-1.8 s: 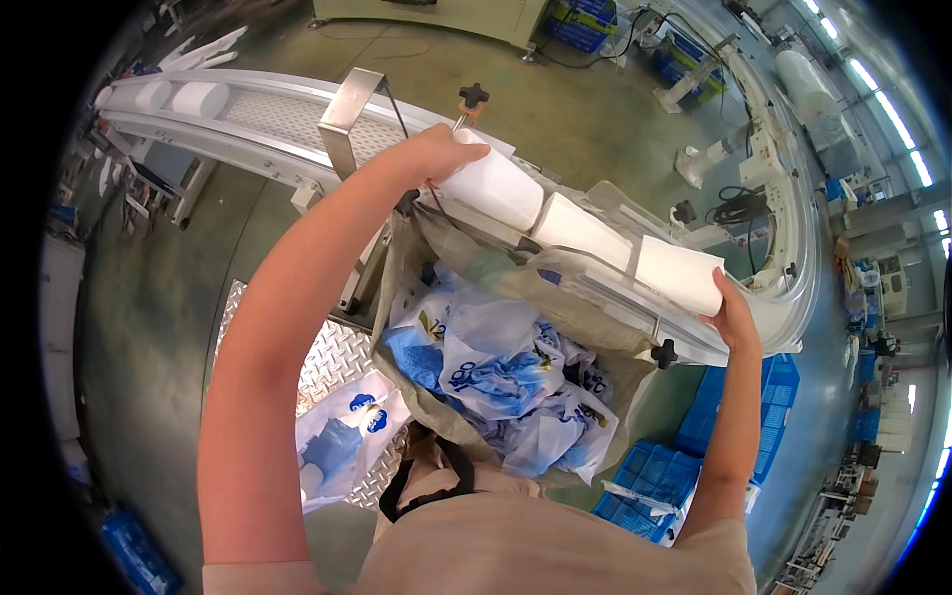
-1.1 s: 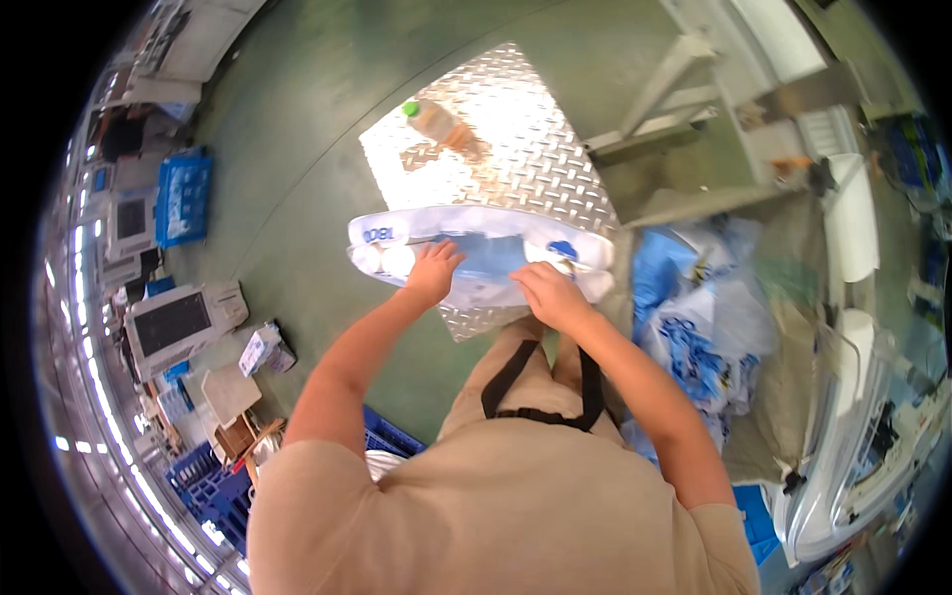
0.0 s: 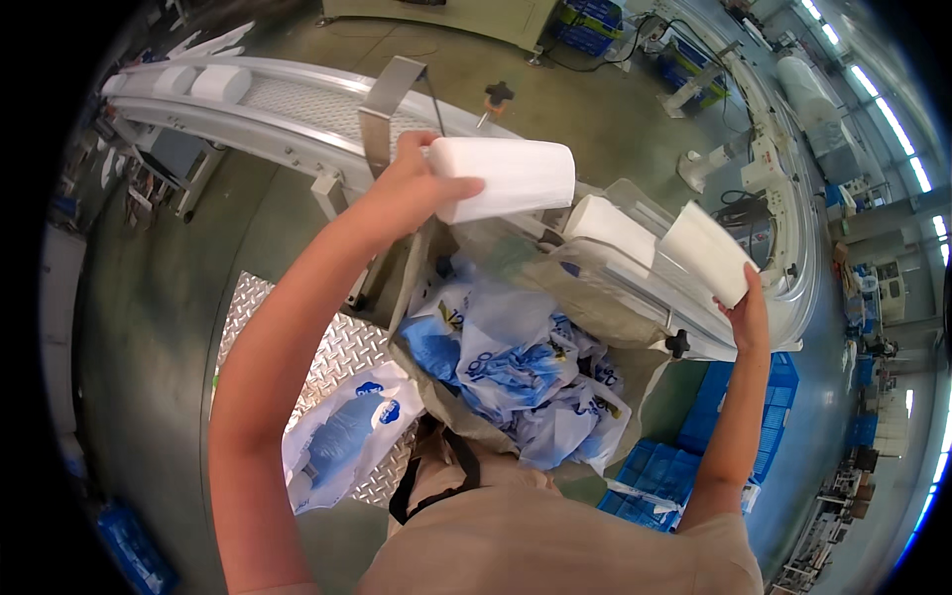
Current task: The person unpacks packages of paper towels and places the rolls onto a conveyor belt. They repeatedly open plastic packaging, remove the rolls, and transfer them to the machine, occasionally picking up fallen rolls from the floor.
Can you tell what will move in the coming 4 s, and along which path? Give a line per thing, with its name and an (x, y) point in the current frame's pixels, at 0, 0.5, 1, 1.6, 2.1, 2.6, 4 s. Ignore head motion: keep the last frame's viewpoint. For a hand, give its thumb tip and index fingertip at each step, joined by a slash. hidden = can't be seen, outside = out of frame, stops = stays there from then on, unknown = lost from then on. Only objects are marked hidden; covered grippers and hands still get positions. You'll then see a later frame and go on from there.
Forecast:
white paper roll: (710, 254) (661, 251) hidden hidden hidden hidden hidden
white paper roll: hidden hidden hidden (325, 455) (525, 168) hidden hidden
white paper roll: hidden hidden hidden (371, 414) (709, 273) hidden hidden
left hand: (478, 181)/(438, 143) (506, 194)/(490, 147) (315, 483)/(305, 463) (314, 468)/(290, 443) (519, 147)/(492, 147) (437, 355)/(433, 339) (299, 457)/(286, 445)
right hand: (749, 265)/(730, 264) (713, 248)/(718, 242) (362, 428)/(363, 419) (393, 417)/(389, 378) (742, 275)/(731, 274) (629, 277)/(629, 261) (393, 401)/(365, 386)

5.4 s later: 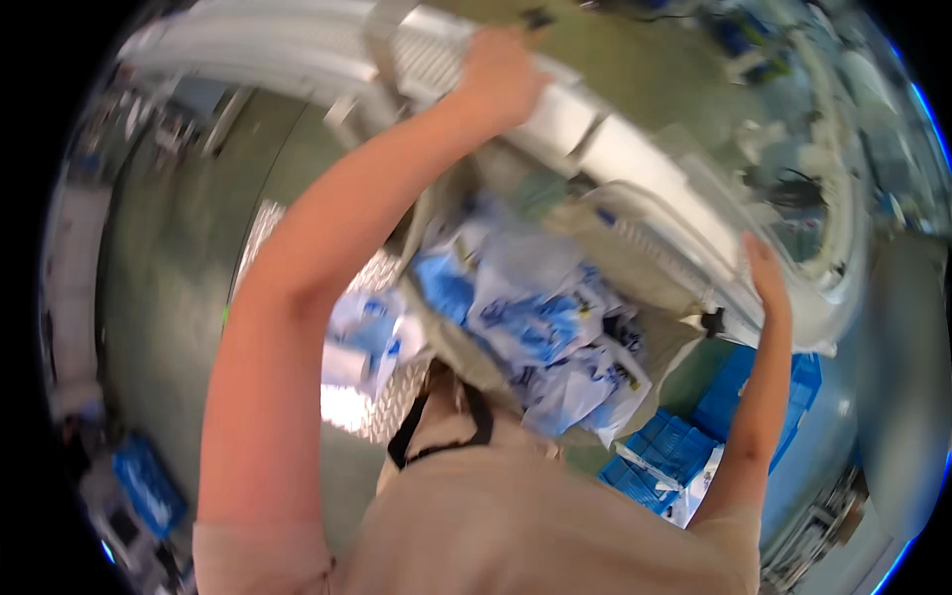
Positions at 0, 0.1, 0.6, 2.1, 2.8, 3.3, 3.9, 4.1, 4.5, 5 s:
blue and white plastic roll package: (367, 335) (367, 335) (367, 335) (367, 335) (367, 335) (342, 352) (501, 325) (630, 323) (517, 296) (554, 344)
white paper roll: (344, 364) (344, 364) (342, 352) (541, 128) (531, 101) hidden hidden hidden hidden hidden
white paper roll: hidden hidden hidden (765, 260) (688, 210) hidden hidden hidden hidden hidden
left hand: (550, 75)/(519, 49) (507, 134)/(493, 114) (369, 367)/(362, 339) (464, 70)/(514, 108) (454, 188)/(454, 148) (371, 380)/(368, 383) (453, 421)/(417, 358) (587, 385)/(600, 320) (564, 376)/(572, 357) (548, 383)/(556, 373)
right hand: (750, 238)/(758, 240) (738, 233)/(745, 216) (415, 330)/(415, 315) (808, 261)/(780, 265) (784, 261)/(780, 245) (436, 403)/(422, 362) (562, 401)/(580, 389) (611, 378)/(619, 363) (566, 502)/(575, 491) (499, 570)/(496, 568)

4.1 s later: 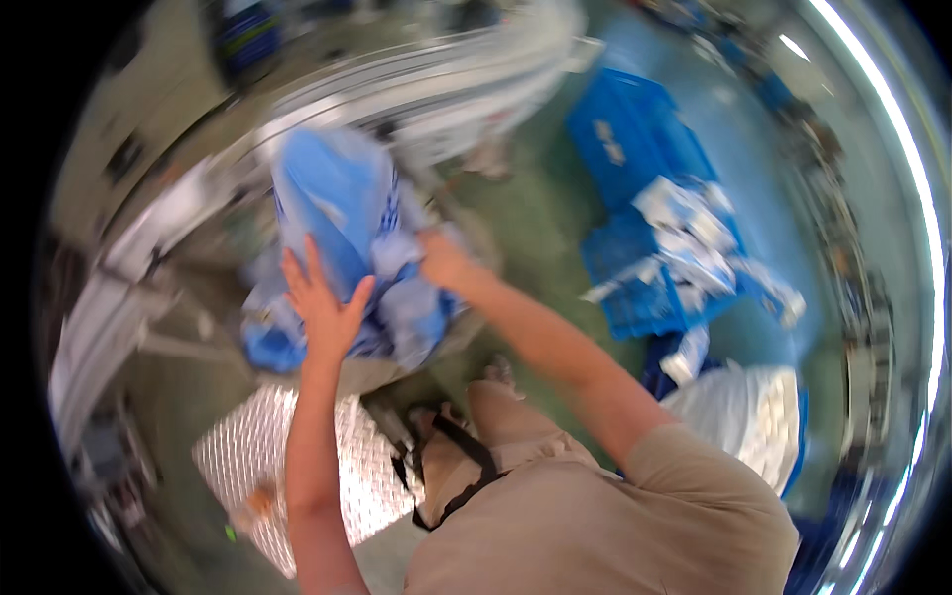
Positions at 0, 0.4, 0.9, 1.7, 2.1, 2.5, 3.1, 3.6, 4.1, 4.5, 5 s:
blue and white plastic roll package: (350, 216) (336, 309) (367, 297) (352, 302) stops
blue and white plastic roll package: hidden (686, 349) (686, 349) (686, 349) (683, 340) (728, 343) (741, 381) (609, 540) (415, 551) (337, 497) (342, 480)
left hand: (370, 280)/(308, 239) (451, 309)/(441, 293) (422, 323)/(424, 312) (534, 472)/(524, 461) (482, 495)/(475, 492) (525, 498)/(519, 500) (662, 390)/(671, 397) (528, 544)/(527, 515) (413, 546)/(391, 522) (384, 522)/(387, 511) (392, 539)/(405, 564)
right hand: (426, 260)/(417, 246) (549, 371)/(544, 356) (630, 475)/(627, 476) (679, 384)/(671, 398) (669, 377)/(667, 379) (755, 358)/(751, 361) (825, 389)/(822, 382) (729, 569)/(730, 569) outside (250, 395)/(248, 406) (314, 465)/(313, 473)

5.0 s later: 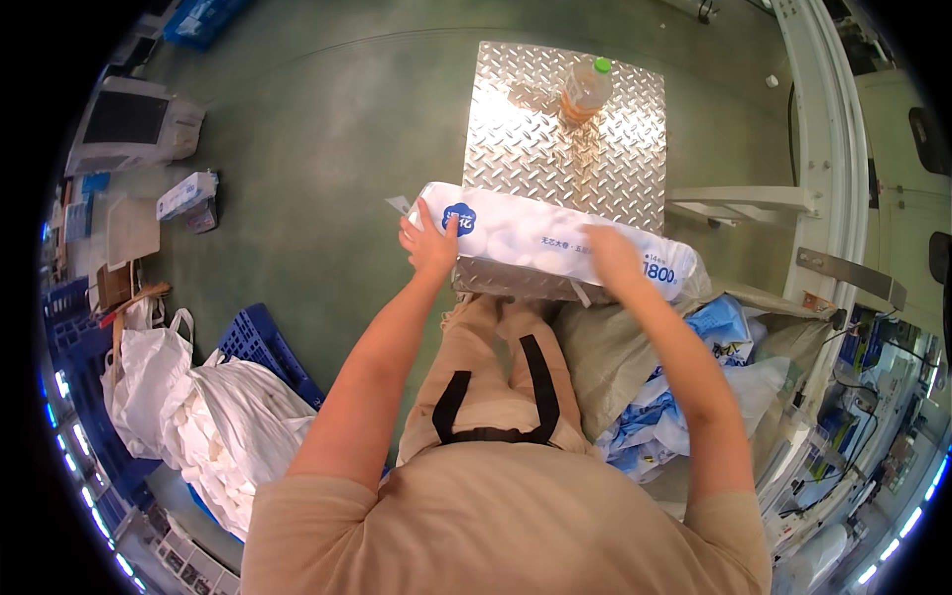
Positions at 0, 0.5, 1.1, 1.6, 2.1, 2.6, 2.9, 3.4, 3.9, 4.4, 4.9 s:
blue and white plastic roll package: (550, 238) (554, 243) (541, 234) (546, 228) (557, 239) (572, 222) (584, 220) stops
white paper roll: hidden hidden hidden hidden hidden (536, 226) (536, 226) (542, 227) (860, 371) (822, 391) hidden
white paper roll: hidden hidden hidden hidden hidden (579, 242) (579, 242) (587, 249) (815, 480) (747, 503) hidden
left hand: (452, 219)/(414, 202) (455, 225)/(423, 202) (565, 278)/(564, 240) (555, 278)/(550, 236) (538, 273)/(535, 265) (550, 272)/(552, 249) (534, 248)/(564, 212) (530, 253)/(547, 223) (877, 333)/(856, 314) (840, 373)/(834, 342) (570, 232)/(602, 190)
right hand: (597, 245)/(589, 233) (595, 250)/(589, 248) (593, 264)/(583, 214) (617, 254)/(603, 216) (639, 214)/(634, 209) (646, 197)/(650, 173) (586, 258)/(607, 218) (571, 265)/(585, 241) (805, 515)/(799, 505) (750, 526)/(742, 528) (635, 237)/(646, 211)

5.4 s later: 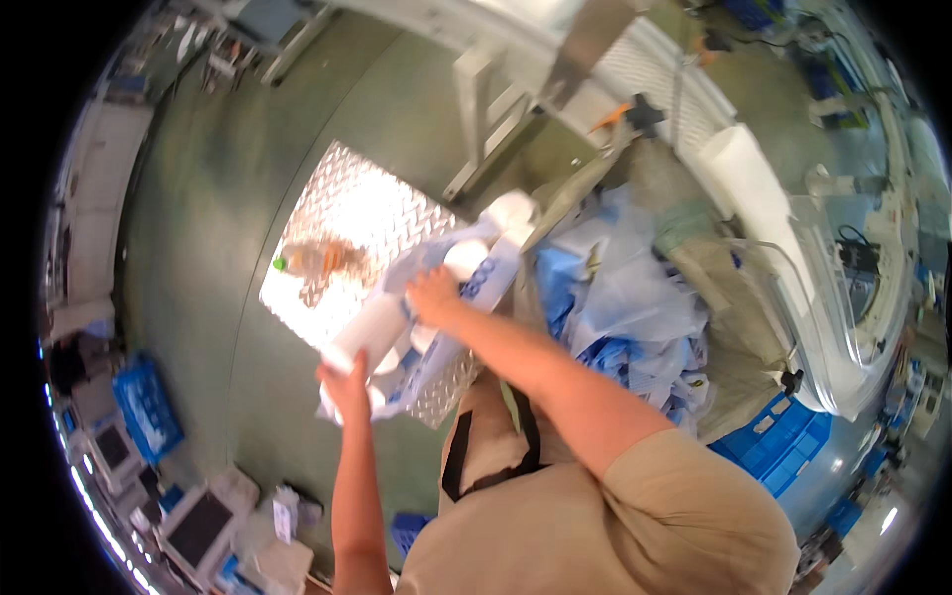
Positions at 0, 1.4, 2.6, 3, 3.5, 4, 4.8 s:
white paper roll: (367, 333) (648, 67) hidden hidden hidden hidden hidden
white paper roll: (421, 297) (809, 326) hidden hidden hidden hidden hidden
white paper roll: hidden hidden (374, 364) (367, 355) (711, 195) (821, 229) (825, 315)
white paper roll: hidden hidden (448, 322) (423, 332) (850, 339) (804, 309) hidden
left hand: (360, 353)/(330, 359) (656, 13)/(625, 15) (407, 337)/(387, 321) (378, 369)/(350, 374) (675, 157)/(623, 121) (815, 188)/(789, 193) (410, 299)/(412, 287)
right hand: (422, 318)/(413, 287) (845, 330)/(827, 324) (446, 338)/(445, 300) (447, 349)/(440, 307) (874, 376)/(862, 349) (832, 321)/(823, 327) (844, 323)/(841, 317)

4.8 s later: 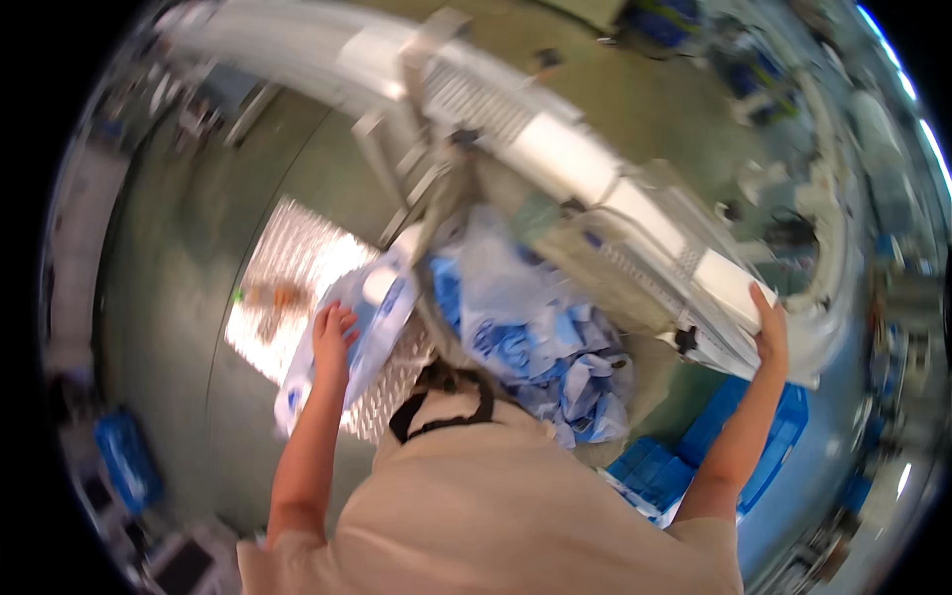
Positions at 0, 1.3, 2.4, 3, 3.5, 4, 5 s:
blue and white plastic roll package: (354, 335) (354, 335) (354, 335) (354, 335) (348, 370) (344, 388) (348, 388)
white paper roll: (381, 284) (648, 241) (661, 225) hidden hidden hidden hidden
white paper roll: hidden (308, 348) (769, 289) hidden hidden hidden hidden
white paper roll: hidden hidden hidden (331, 396) (328, 396) (332, 395) (537, 132)
white paper roll: hidden hidden hidden hidden (353, 344) (338, 362) (753, 259)
left hand: (336, 307)/(340, 301) (275, 369)/(290, 359) (332, 296)/(344, 298) (334, 409)/(318, 388) (347, 407)/(318, 385) (347, 395)/(321, 400) (505, 88)/(480, 97)
right hand: (753, 289)/(757, 289) (716, 232)/(689, 219) (797, 306)/(792, 296) (381, 313)/(367, 292) (391, 356)/(365, 347) (351, 364)/(342, 353) (761, 312)/(778, 278)

